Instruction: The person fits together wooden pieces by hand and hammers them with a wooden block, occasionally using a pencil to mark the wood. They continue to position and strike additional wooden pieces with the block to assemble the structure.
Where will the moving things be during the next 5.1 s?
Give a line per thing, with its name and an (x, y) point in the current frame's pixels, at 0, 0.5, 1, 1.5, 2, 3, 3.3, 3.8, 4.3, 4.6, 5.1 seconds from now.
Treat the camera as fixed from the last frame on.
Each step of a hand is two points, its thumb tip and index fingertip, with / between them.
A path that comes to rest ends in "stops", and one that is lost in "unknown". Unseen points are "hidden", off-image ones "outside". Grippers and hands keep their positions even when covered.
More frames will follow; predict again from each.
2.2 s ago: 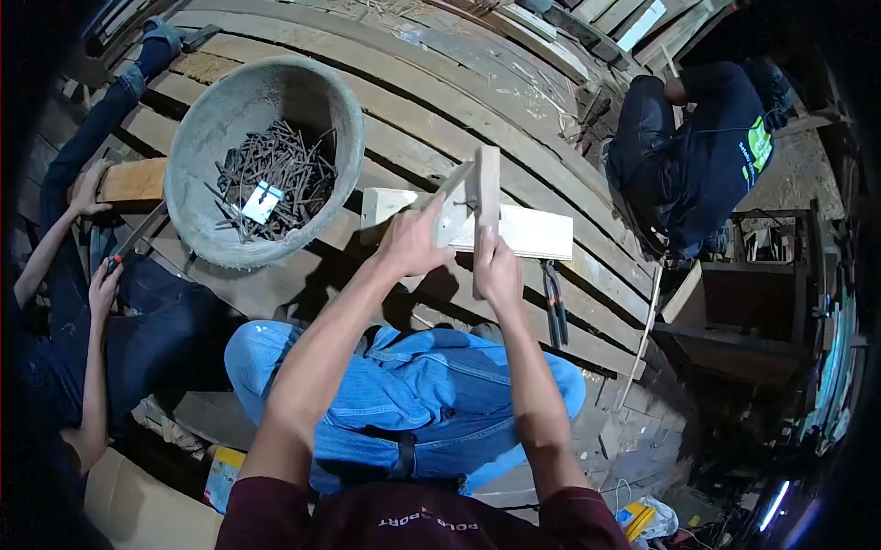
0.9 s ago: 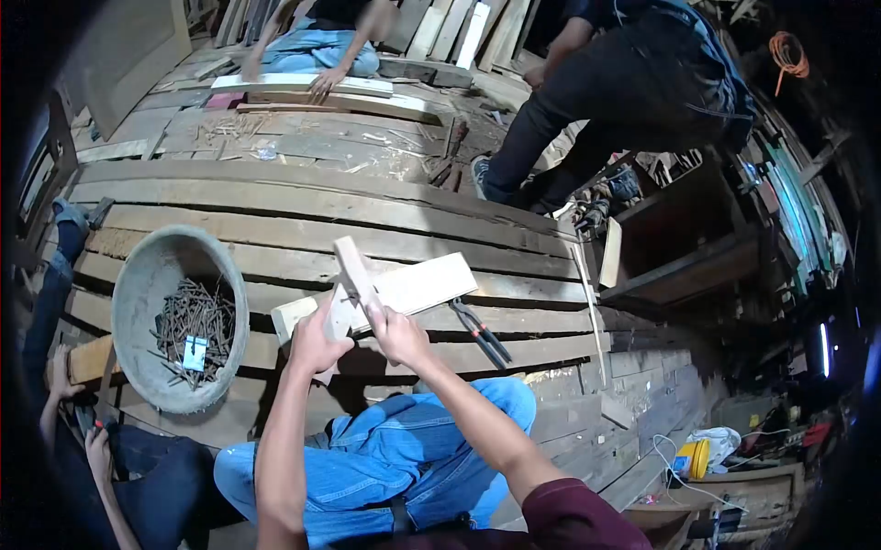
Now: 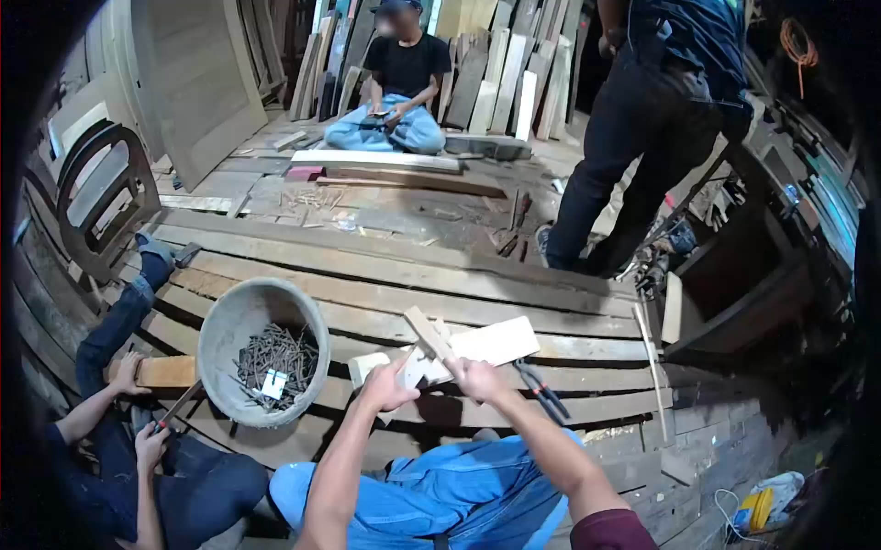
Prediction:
narrow wooden block: (438, 344) (447, 323) (452, 329) (510, 351) (519, 329) (463, 364) (466, 360) (467, 359) (477, 357) stops
short wide wooden plank: (416, 368) (414, 365) (414, 365) (420, 366) (436, 373) (424, 387) (426, 385) (427, 380) stops
left hand: (415, 395)/(407, 356) (414, 392)/(409, 348) (411, 391)/(413, 349) (413, 396)/(415, 351) (423, 396)/(420, 366) (422, 390)/(412, 384) (420, 389)/(415, 383) (428, 396)/(412, 376) stops
right hand: (446, 359)/(460, 370) (457, 336)/(466, 351) (466, 344)/(478, 362) (512, 352)/(519, 372) (507, 361)/(520, 353) (433, 411)/(442, 389) (441, 404)/(447, 388) (443, 400)/(448, 391) (449, 391)/(455, 385) (444, 397)/(452, 385) (449, 389)/(456, 383)

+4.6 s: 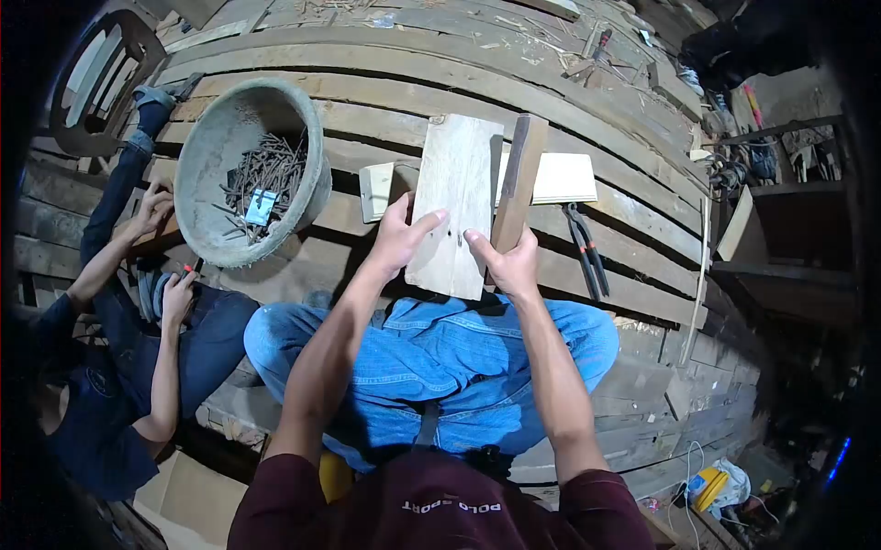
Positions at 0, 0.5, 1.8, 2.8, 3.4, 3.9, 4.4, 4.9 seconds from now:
narrow wooden block: (519, 187) (526, 187) (487, 203) (451, 205) (425, 219) (506, 178) (472, 192) (468, 189)
short wide wooden plank: (456, 206) (459, 208) (457, 185) (447, 187) (457, 185) (440, 190) (451, 183) (450, 167)
left hand: (442, 214)/(436, 196) (433, 223)/(443, 199) (417, 212)/(424, 213) (422, 233)/(374, 208) (418, 240)/(386, 173) (417, 234)/(387, 174) (414, 228)/(388, 164) (415, 217)/(386, 157)
right hand: (470, 234)/(484, 219) (479, 224)/(491, 217) (464, 245)/(475, 241) (447, 235)/(478, 216) (436, 251)/(457, 249) (498, 195)/(518, 200) (472, 222)/(491, 224) (479, 213)/(505, 210)

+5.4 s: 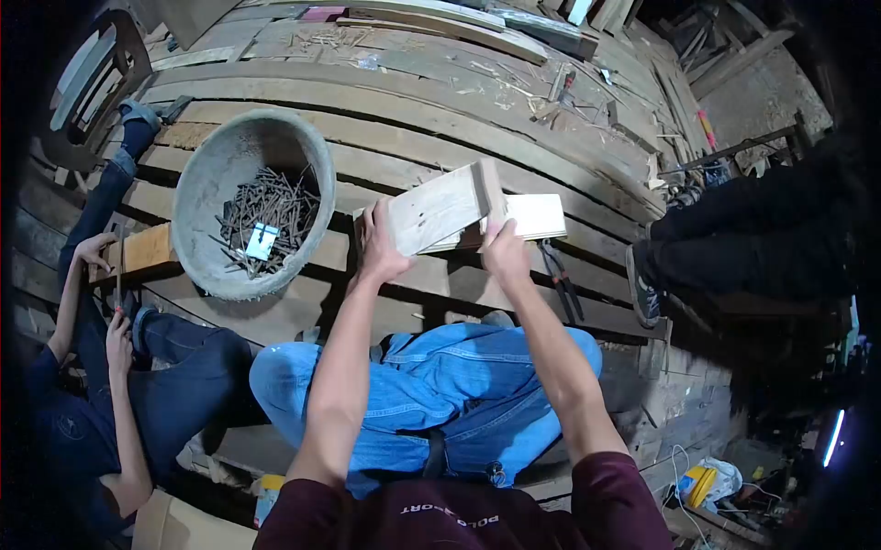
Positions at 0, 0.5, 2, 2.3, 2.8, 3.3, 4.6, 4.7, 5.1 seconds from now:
narrow wooden block: (491, 203) (433, 234) (463, 246) (465, 255) (455, 286) (444, 270) (441, 274) (441, 273) (556, 322)
left hand: (413, 254)/(389, 198) (409, 256)/(385, 199) (406, 292)/(375, 255) (413, 314)/(394, 296) (460, 322)/(447, 307) (432, 307)/(423, 297) (427, 301)/(415, 296) (427, 302)/(417, 299) (426, 294)/(416, 289)
right hand: (489, 221)/(505, 227) (449, 261)/(470, 255) (450, 283)/(477, 267) (458, 287)/(473, 282) (459, 323)/(479, 298) (447, 311)/(461, 296) (446, 314)/(458, 302) (447, 315)/(461, 304) (545, 365)/(561, 341)

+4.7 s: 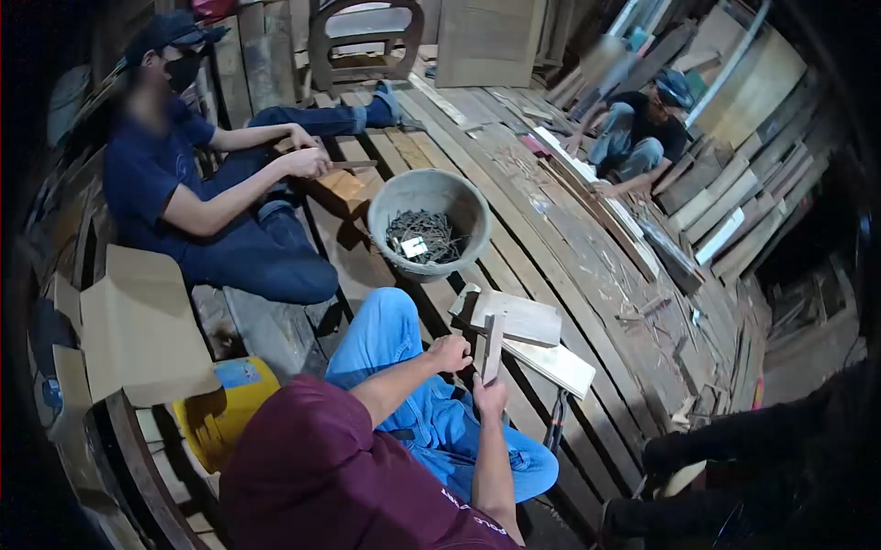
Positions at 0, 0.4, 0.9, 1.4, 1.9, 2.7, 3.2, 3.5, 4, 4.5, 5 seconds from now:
narrow wooden block: (491, 351) (539, 409) (485, 504) (486, 498) (486, 490) (499, 504) (558, 484) (552, 479) (556, 468) (543, 389) (535, 379)
left hand: (470, 360)/(465, 355) (474, 354)/(470, 349) (471, 363)/(463, 359) (460, 361)/(458, 354) (449, 357)/(443, 353) (486, 367)/(486, 361) (484, 360)/(485, 354) (484, 366)/(483, 364) (483, 367)/(482, 360) (484, 373)/(481, 369) (479, 371)/(478, 366)
right hand: (475, 376)/(486, 380) (514, 429)/(533, 424) (457, 497)/(473, 509) (469, 493)/(476, 505) (466, 492)/(482, 499) (471, 496)/(483, 503) (534, 475)/(539, 488) (527, 472)/(537, 481) (529, 459)/(541, 467) (518, 394)/(533, 398) (503, 386)/(513, 389)

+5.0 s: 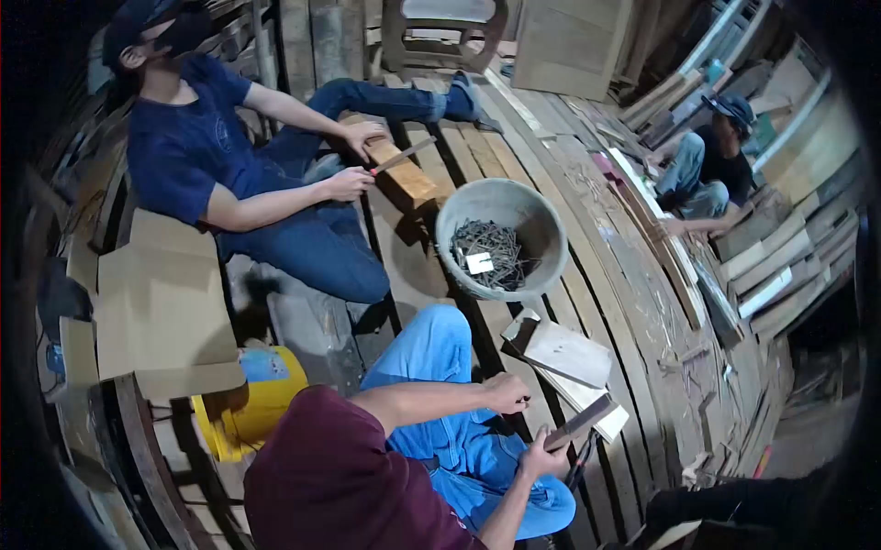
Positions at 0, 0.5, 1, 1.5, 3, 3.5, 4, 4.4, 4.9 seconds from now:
narrow wooden block: (578, 425) (575, 423) (563, 424) (540, 360) (599, 390) (582, 387) (566, 380) (593, 405) (553, 376)
left hand: (523, 406)/(522, 401) (527, 409)/(523, 401) (533, 412)/(531, 403) (515, 359)/(539, 307) (518, 361)/(541, 314) stops
right hand: (545, 427)/(553, 431) (542, 425)/(553, 429) (537, 430)/(550, 434) (522, 381)/(550, 369) (586, 394)/(607, 387) (564, 395)/(587, 386) (550, 395)/(573, 381) (579, 406)/(601, 402) (536, 398)/(557, 379)

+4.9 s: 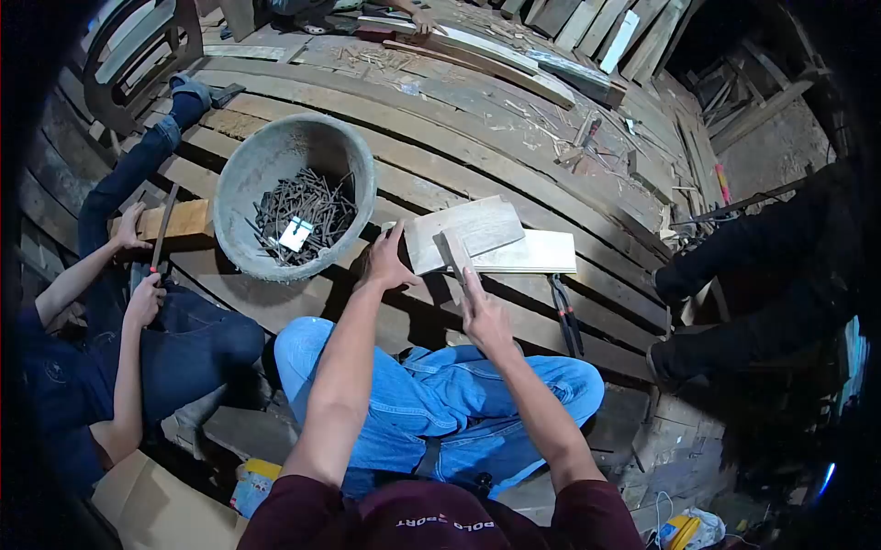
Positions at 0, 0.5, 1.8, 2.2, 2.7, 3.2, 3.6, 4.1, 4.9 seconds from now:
narrow wooden block: (463, 269) (480, 253) (466, 255) (468, 259) (447, 272) (446, 269) (460, 251) (494, 224) (508, 231)
left hand: (416, 283)/(400, 218) (418, 281)/(402, 216) (418, 283)/(398, 218) (420, 280)/(399, 216) (435, 273)/(406, 220) stops
right hand: (466, 303)/(469, 269) (476, 284)/(485, 252) (463, 292)/(474, 255) (470, 279)/(480, 279) (450, 298)/(459, 305) (448, 291)/(455, 304) (460, 272)/(464, 289) (490, 233)/(492, 249) (502, 246)/(507, 260)

